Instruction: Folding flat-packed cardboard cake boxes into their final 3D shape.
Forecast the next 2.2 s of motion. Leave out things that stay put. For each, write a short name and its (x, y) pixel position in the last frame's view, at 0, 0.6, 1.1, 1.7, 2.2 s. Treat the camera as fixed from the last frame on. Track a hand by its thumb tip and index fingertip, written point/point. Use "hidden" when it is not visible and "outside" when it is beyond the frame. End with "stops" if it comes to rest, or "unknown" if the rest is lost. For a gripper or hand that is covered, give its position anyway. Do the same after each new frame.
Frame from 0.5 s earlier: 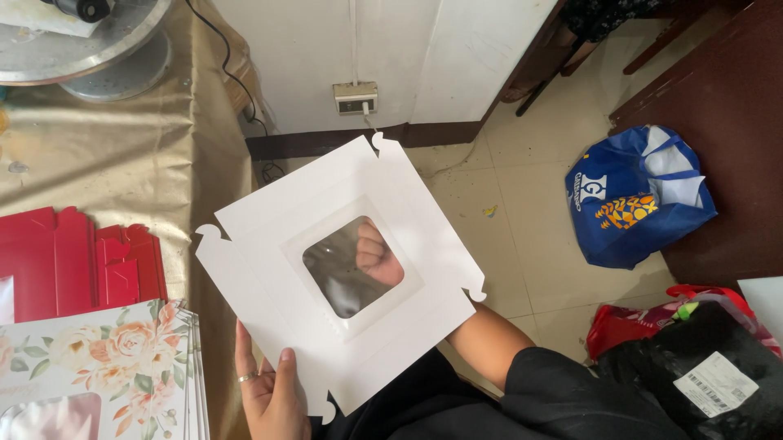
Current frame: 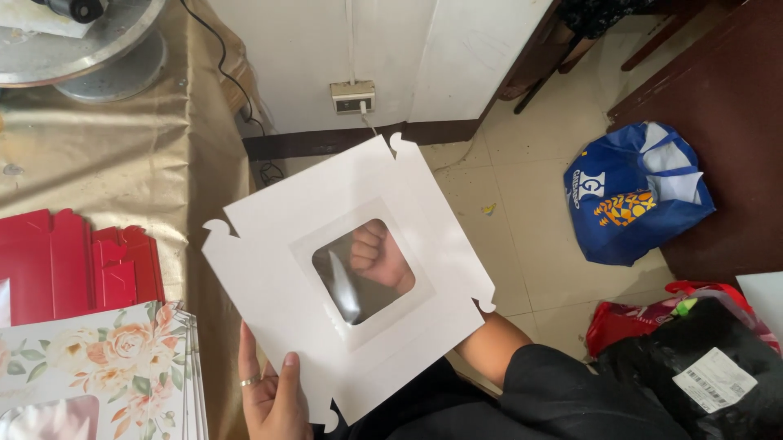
right hand: (376, 212)/(388, 237) (355, 233)/(377, 252) stops

